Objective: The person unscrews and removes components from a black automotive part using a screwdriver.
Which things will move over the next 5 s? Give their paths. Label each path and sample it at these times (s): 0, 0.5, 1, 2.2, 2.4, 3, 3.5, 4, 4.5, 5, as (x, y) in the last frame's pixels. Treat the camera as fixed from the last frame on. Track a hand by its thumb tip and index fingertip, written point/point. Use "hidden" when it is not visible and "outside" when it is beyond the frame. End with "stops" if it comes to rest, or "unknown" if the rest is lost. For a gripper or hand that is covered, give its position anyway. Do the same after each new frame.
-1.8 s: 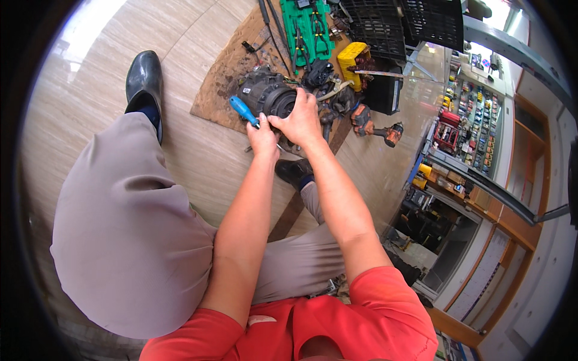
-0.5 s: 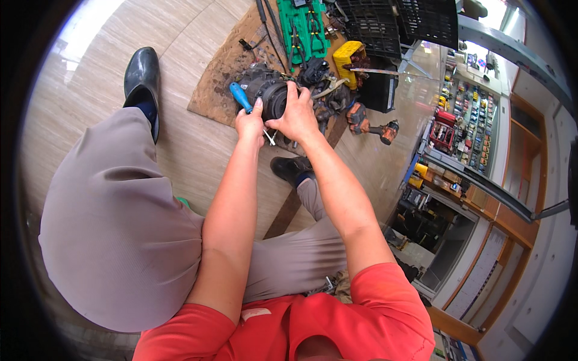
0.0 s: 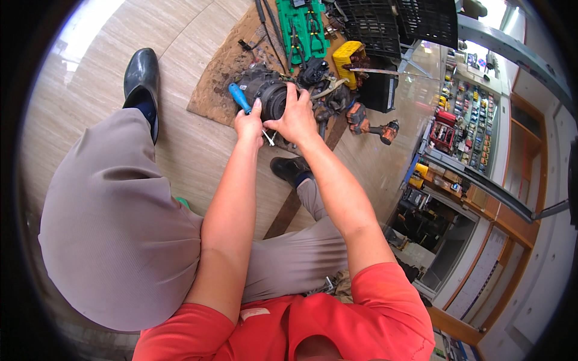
right hand: (270, 125)/(294, 83) (270, 124)/(295, 83) (271, 124)/(294, 84) (269, 125)/(292, 82) (268, 125)/(292, 82) (267, 111)/(298, 82) (263, 106)/(304, 86) (265, 110)/(302, 85) (271, 112)/(300, 93) (268, 114)/(298, 98)

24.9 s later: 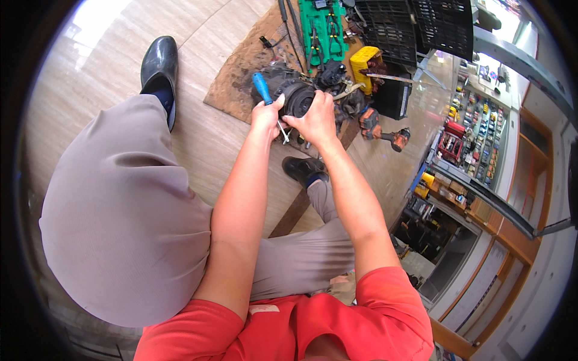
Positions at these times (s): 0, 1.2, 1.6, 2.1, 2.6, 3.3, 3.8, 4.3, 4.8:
right hand: (289, 119)/(318, 92) (290, 120)/(319, 93) (289, 119)/(319, 93) (290, 120)/(318, 91) (288, 118)/(320, 94) (299, 127)/(312, 91) (310, 99)/(323, 106) (289, 123)/(320, 91) (289, 125)/(319, 91)

